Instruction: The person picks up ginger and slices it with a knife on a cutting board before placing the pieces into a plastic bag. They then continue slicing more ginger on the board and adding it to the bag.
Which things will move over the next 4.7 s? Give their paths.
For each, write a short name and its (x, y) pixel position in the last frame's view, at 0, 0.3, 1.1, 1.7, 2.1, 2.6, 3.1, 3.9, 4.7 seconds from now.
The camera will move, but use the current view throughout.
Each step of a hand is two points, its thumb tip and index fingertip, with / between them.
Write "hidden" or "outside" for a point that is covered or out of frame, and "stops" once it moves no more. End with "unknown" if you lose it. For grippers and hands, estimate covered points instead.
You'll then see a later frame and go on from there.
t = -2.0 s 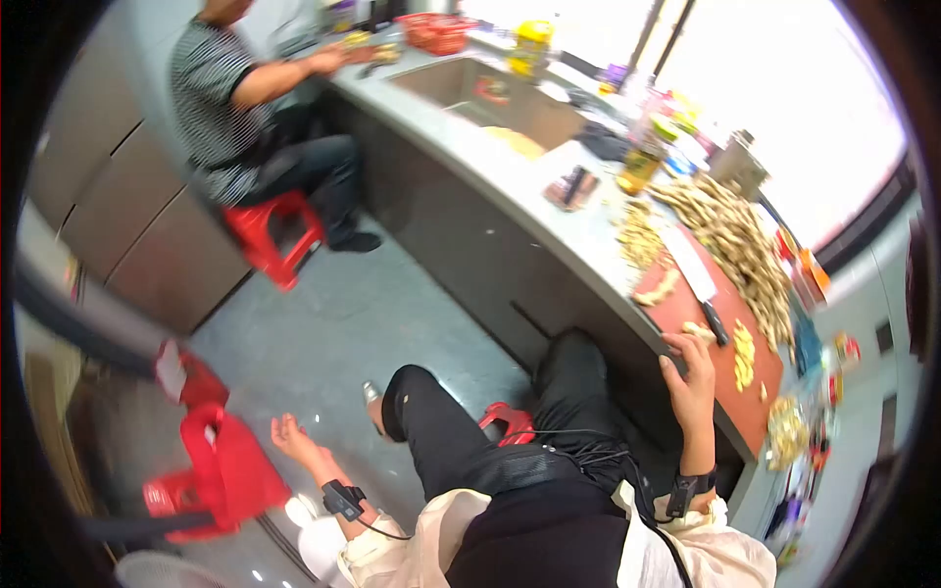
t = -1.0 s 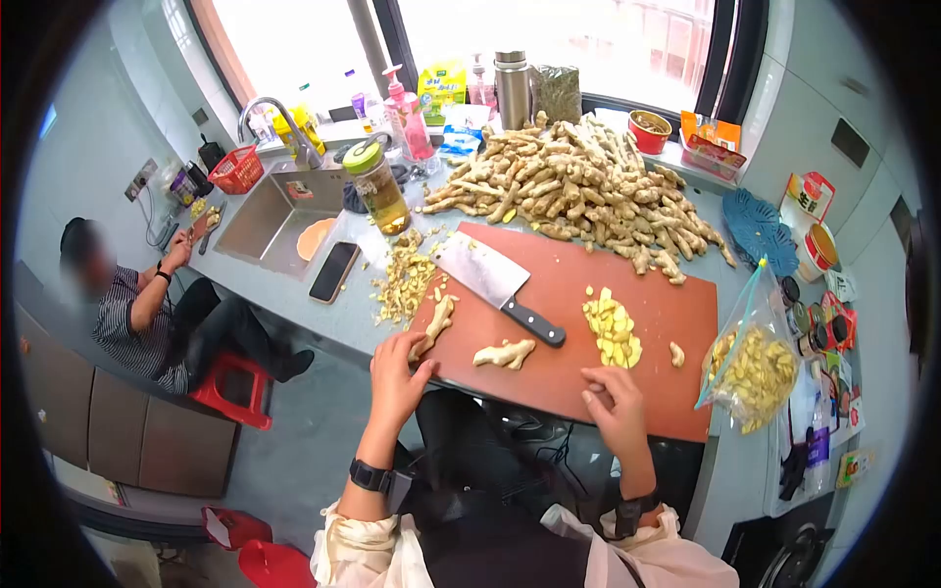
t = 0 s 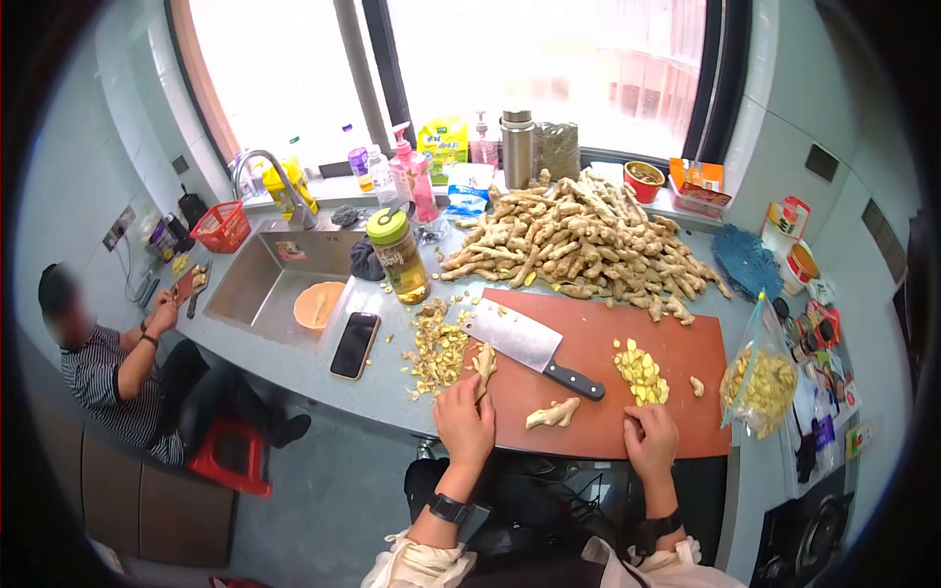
clear zip bag of ginger slices: (759, 379) (759, 379) (759, 379) (759, 379) (759, 379) (759, 379) (762, 378) (756, 374) (732, 358)
left hand: (487, 399)/(478, 378) (488, 399)/(479, 378) (488, 399)/(478, 378) (488, 399)/(477, 378) (511, 416)/(501, 392) (545, 428)/(545, 408) (562, 417)/(566, 395) (646, 410)/(650, 381) (643, 458)/(616, 383)
right hand: (629, 426)/(631, 416) (632, 424)/(634, 417) (635, 422)/(636, 414) (634, 423)/(636, 415) (633, 424)/(634, 411) (653, 415)/(653, 398) (723, 412)/(732, 390) (800, 352)/(802, 345) (827, 246)/(814, 206)

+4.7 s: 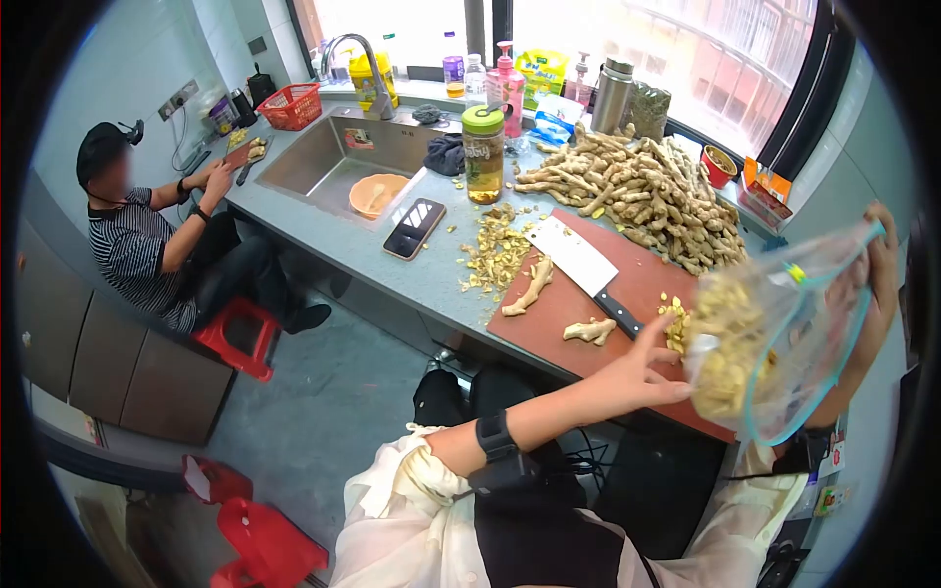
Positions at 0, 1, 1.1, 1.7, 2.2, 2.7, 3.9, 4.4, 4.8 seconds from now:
clear zip bag of ginger slices: (767, 338) (483, 242) stops
cleaver with black handle: (582, 265) (582, 265) (582, 265) (584, 263) (635, 268) (662, 297) (714, 396) (685, 382) (693, 371)
heap of yellow ginger slices: (675, 325) (675, 325) (675, 325) (675, 325) (675, 325) (675, 325) (687, 341) (695, 336) (702, 330)
left hand: (685, 390)/(670, 317) (463, 275)/(436, 256) (469, 269)/(439, 249) (466, 271)/(448, 257) (588, 325)/(597, 289) (638, 277)/(638, 238) (657, 356)/(678, 303) (677, 353)/(683, 308) (667, 338)/(686, 291)
right hand: (871, 244)/(866, 210) (549, 205)/(543, 179) (579, 228)/(575, 197) (619, 322)/(617, 291) (678, 343)/(679, 312) (698, 369)/(700, 341) (708, 459)/(706, 444) (685, 439)/(682, 424) (703, 435)/(696, 419)

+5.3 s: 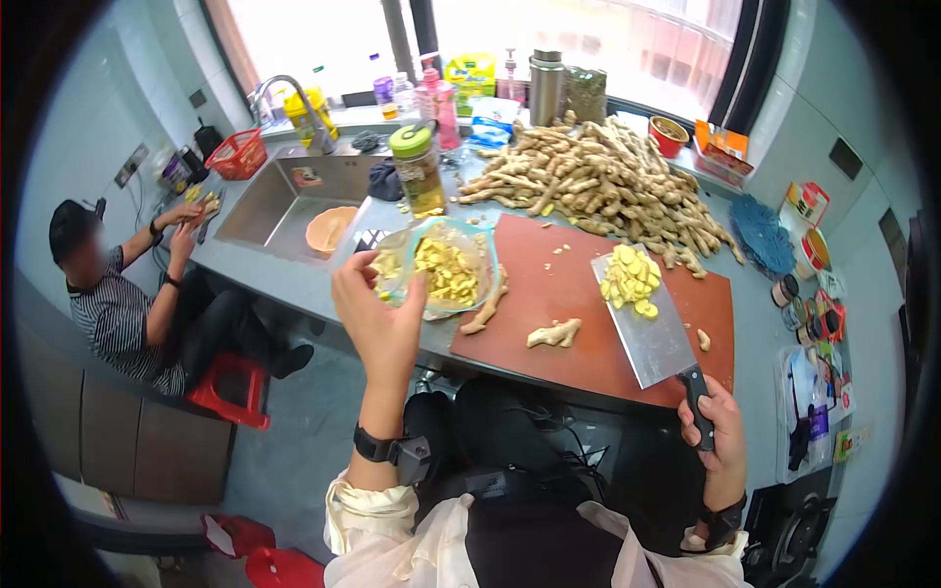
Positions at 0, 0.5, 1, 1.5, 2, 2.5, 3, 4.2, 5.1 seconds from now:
clear zip bag of ginger slices: (437, 268) (411, 263) (406, 266) (437, 260) (441, 261) (441, 261) (441, 261) (441, 261) (412, 261)
cleaver with black handle: (650, 326) (496, 317) (455, 267) (660, 272) (685, 312) (665, 313) (686, 357) (648, 337) (452, 275)
heap of yellow ginger slices: (631, 279) (438, 280) hidden hidden hidden hidden hidden hidden hidden
small batch of yellow ginger slices: (634, 303) (634, 303) (634, 303) (634, 303) (634, 303) (628, 309) (613, 315) (638, 303) hidden
left hand: (418, 276)/(372, 254) (407, 296)/(396, 298) (428, 290)/(414, 292) (430, 291)/(420, 282) (485, 297)/(475, 275) (595, 324)/(601, 277) (598, 323)/(612, 274) (582, 295)/(586, 268) (430, 286)/(424, 285)
right hand: (705, 397)/(687, 377) (582, 353)/(552, 346) (528, 310)/(506, 280) (720, 360)/(707, 321) (705, 385)/(711, 349) (699, 383)/(699, 348) (690, 429)/(691, 408) (676, 417)/(669, 389) (507, 311)/(493, 278)

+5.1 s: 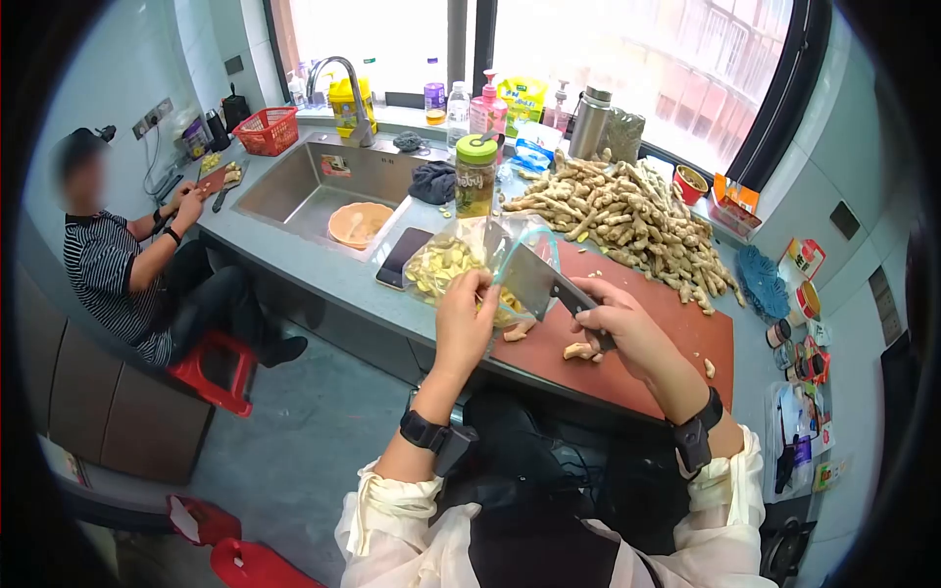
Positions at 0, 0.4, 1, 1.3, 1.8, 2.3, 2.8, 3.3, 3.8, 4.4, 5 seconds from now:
clear zip bag of ginger slices: (463, 265) (485, 267) (480, 269) (480, 269) (480, 269) (480, 269) (480, 269) (490, 267) (496, 268) (487, 267) (479, 265)
cleaver with black handle: (531, 279) (622, 311) (668, 360) (654, 368) (646, 369) (645, 354) (586, 299) (650, 307) (656, 332) stops
left hand: (494, 289)/(487, 287) (496, 291)/(489, 265) (613, 356)/(619, 340) (614, 336)/(616, 327) (610, 329)/(608, 323) (610, 320)/(612, 313) (509, 309)/(490, 276) (493, 298)/(488, 282) (488, 278)/(480, 265) (494, 291)/(481, 290) (448, 308)/(432, 298)
right hand: (583, 317)/(563, 288) (701, 384)/(677, 345) (705, 423)/(693, 396) (694, 432)/(680, 406) (689, 433)/(674, 406) (693, 415)/(684, 392) (664, 361)/(639, 326) (712, 382)/(698, 346) (676, 388)/(681, 369) (556, 267)/(563, 231) (539, 229)/(540, 230)

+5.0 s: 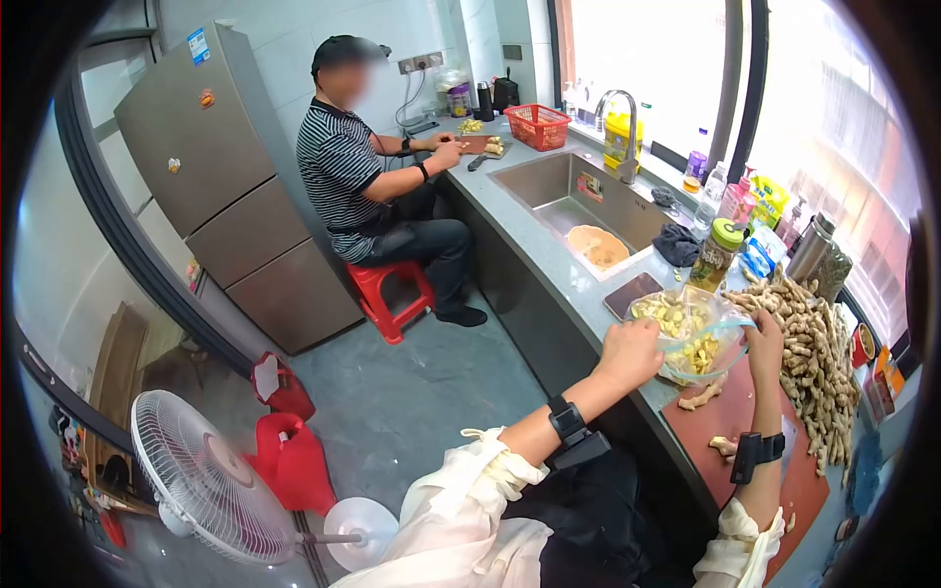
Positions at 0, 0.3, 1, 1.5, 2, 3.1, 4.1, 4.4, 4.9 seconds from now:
clear zip bag of ginger slices: (688, 332) (698, 321) (876, 424) (832, 537) stops
left hand: (658, 352)/(650, 338) (657, 328)/(643, 321) (678, 365)/(679, 353) (689, 395)/(694, 382) (712, 447)/(721, 428) (727, 449)/(730, 432) stops
right hand: (748, 325)/(748, 327) (757, 280)/(749, 282) unknown

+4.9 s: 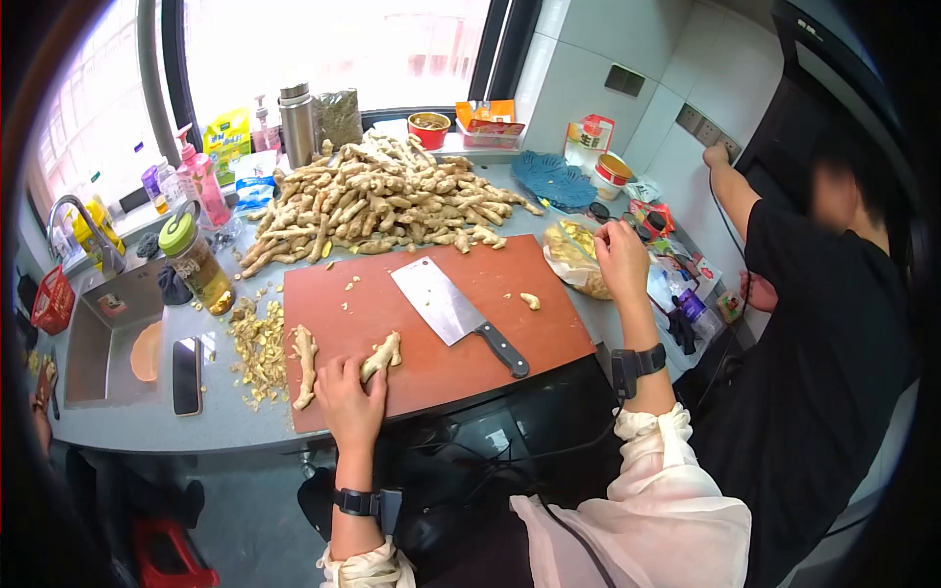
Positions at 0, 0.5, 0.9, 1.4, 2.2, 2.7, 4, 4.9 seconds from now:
cleaver with black handle: (445, 306) (445, 306) (445, 306) (445, 306) (447, 304) (443, 306) (408, 318) (403, 316)
left hand: (379, 373)/(364, 360) (377, 375)/(363, 361) (377, 375)/(363, 361) (378, 373)/(363, 360) (383, 375)/(371, 365) (402, 373)/(384, 359) (394, 371)/(383, 359) (392, 369)/(383, 357)
right hand: (598, 242)/(601, 235) (519, 307)/(522, 300) (495, 329)/(495, 324) (498, 330)/(496, 324) (499, 330)/(498, 324) (496, 332)/(497, 323) (484, 348)/(463, 317) (472, 354)/(453, 321)

